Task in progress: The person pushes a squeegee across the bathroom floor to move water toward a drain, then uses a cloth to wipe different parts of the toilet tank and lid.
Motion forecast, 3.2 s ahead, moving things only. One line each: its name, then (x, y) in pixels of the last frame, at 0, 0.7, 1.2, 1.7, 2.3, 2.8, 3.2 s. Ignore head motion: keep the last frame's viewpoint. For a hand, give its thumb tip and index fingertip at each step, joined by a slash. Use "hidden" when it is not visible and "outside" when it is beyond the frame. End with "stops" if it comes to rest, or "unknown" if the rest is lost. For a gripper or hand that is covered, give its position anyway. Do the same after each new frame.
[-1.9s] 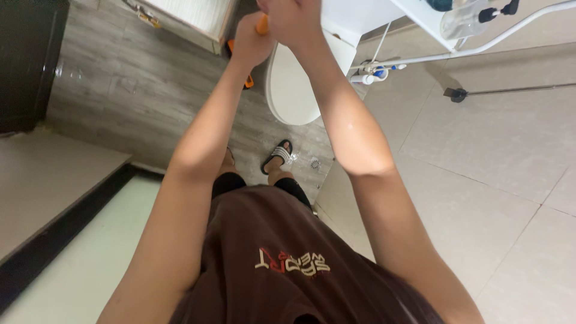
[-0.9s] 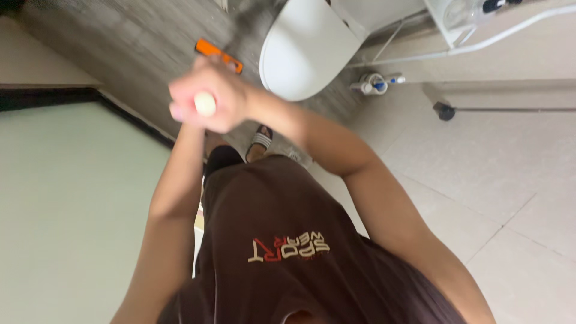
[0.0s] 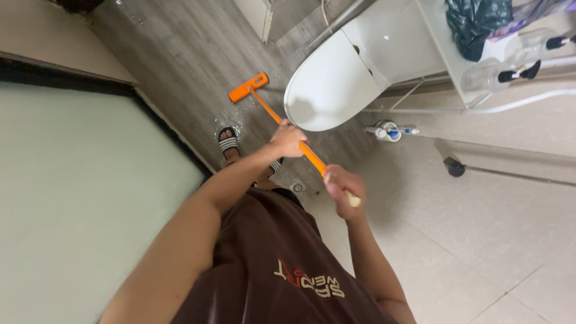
orange long-handled floor squeegee: (273, 115) (238, 47) (221, 26) outside outside outside outside
left hand: (307, 145)/(302, 146) (271, 99)/(272, 89) (261, 63)/(252, 60) (239, 5)/outside outside outside outside
right hand: (331, 182)/(339, 191) (286, 104)/(284, 104) (267, 65)/(271, 76) outside/(255, 15) outside outside outside

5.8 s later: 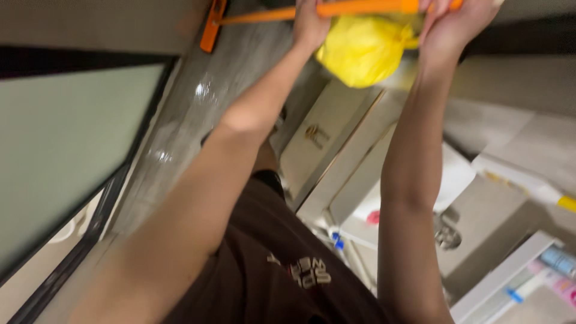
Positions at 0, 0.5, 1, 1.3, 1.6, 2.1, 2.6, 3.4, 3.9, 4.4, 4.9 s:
orange long-handled floor squeegee: (286, 14) (324, 57) (320, 74) (307, 72) (306, 86) (270, 114) (275, 177) (224, 265) (241, 207) (241, 174) (222, 220)
left hand: (328, 6)/(320, 8) (348, 73)/(344, 71) (342, 98)/(341, 91) (335, 98)/(331, 95) (328, 110)/(325, 109) (290, 135)/(285, 129) (277, 179)/(274, 182) (222, 273)/(224, 264) (252, 182)/(252, 180) (250, 152)/(248, 150) (222, 240)/(223, 235)

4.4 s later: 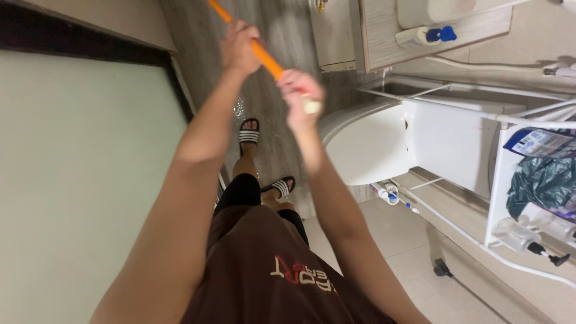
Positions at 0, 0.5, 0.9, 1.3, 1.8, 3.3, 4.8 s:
orange long-handled floor squeegee: (261, 52) (285, 118) (294, 154) (273, 182) (265, 228) (282, 141) (327, 201)
left hand: (260, 43)/(257, 41) (311, 153)/(308, 148) (290, 138)/(286, 136) (292, 190)/(286, 189) (306, 227)/(303, 230) (284, 158)/(291, 145) (340, 252)/(340, 247)
right hand: (290, 93)/(289, 92) (348, 201)/(344, 212) (318, 205)/(320, 208) (317, 274)/(318, 271) (327, 321)/(332, 317) (313, 218)/(309, 211) (367, 300)/(360, 283)

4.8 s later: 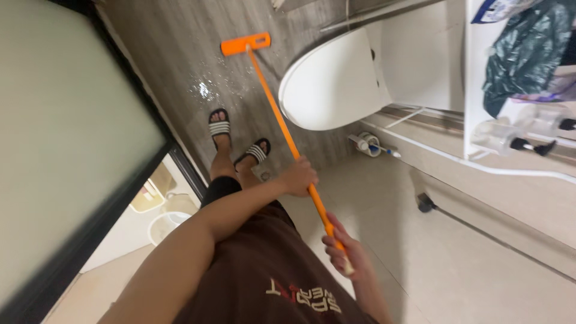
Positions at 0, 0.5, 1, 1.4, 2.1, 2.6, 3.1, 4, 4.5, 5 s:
orange long-handled floor squeegee: (285, 133) (261, 31) outside outside outside outside outside (116, 21) (146, 95) (193, 168)
left hand: (310, 192)/(309, 186) (300, 82)/(288, 76) outside outside outside outside outside outside (94, 18)/(89, 22) (155, 127)/(165, 126)
right hand: (339, 232)/(330, 216) (336, 110)/(316, 104) outside unknown

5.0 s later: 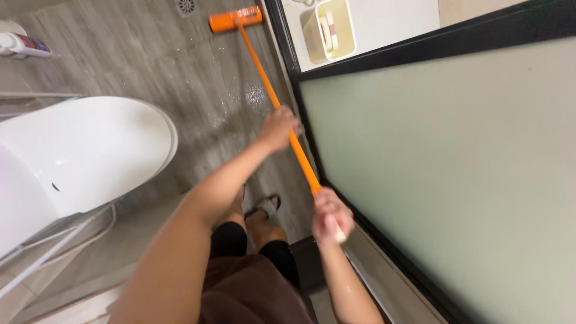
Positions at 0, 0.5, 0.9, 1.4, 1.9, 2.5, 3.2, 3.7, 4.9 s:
orange long-handled floor squeegee: (275, 101) (286, 69) (242, 38) (202, 56) (93, 31) (199, 65) (189, 56) (223, 72) (299, 140)
left hand: (301, 132)/(293, 131) (287, 72)/(285, 72) (278, 65)/(274, 66) (252, 86)/(247, 88) (181, 50)/(180, 64) (260, 108)/(254, 100) (229, 86)/(226, 74) (252, 99)/(251, 94) (319, 189)/(321, 185)
right hand: (331, 208)/(326, 211) (326, 137)/(328, 145) (339, 125)/(340, 136) (300, 152)/(304, 162) (195, 92)/(231, 104) (303, 176)/(300, 149) (288, 127)/(279, 116) (301, 162)/(295, 151) (374, 257)/(363, 251)

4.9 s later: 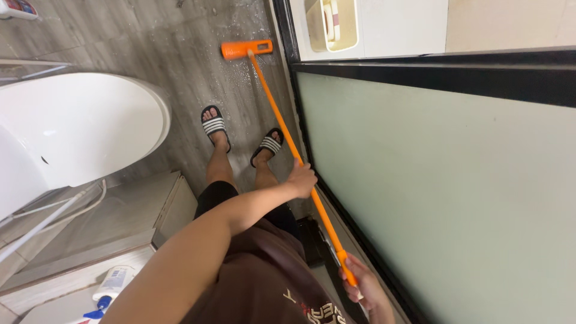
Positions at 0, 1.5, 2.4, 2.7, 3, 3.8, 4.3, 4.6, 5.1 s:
orange long-handled floor squeegee: (290, 142) (242, 124) (178, 140) (140, 123) (90, 75) (18, 22) outside outside outside
left hand: (305, 190)/(307, 186) (268, 161)/(266, 147) (243, 138)/(234, 143) (212, 118)/(204, 120) (164, 81)/(159, 76) (119, 43)/(108, 43) (157, 16)/(160, 14) outside outside
right hand: (348, 259)/(340, 252) (298, 217)/(296, 202) (254, 255)/(268, 246) (225, 208)/(244, 205) (173, 129)/(192, 132) (109, 60)/(135, 67) (147, 18)/(178, 42) outside/(192, 10) (24, 225)/(132, 138)

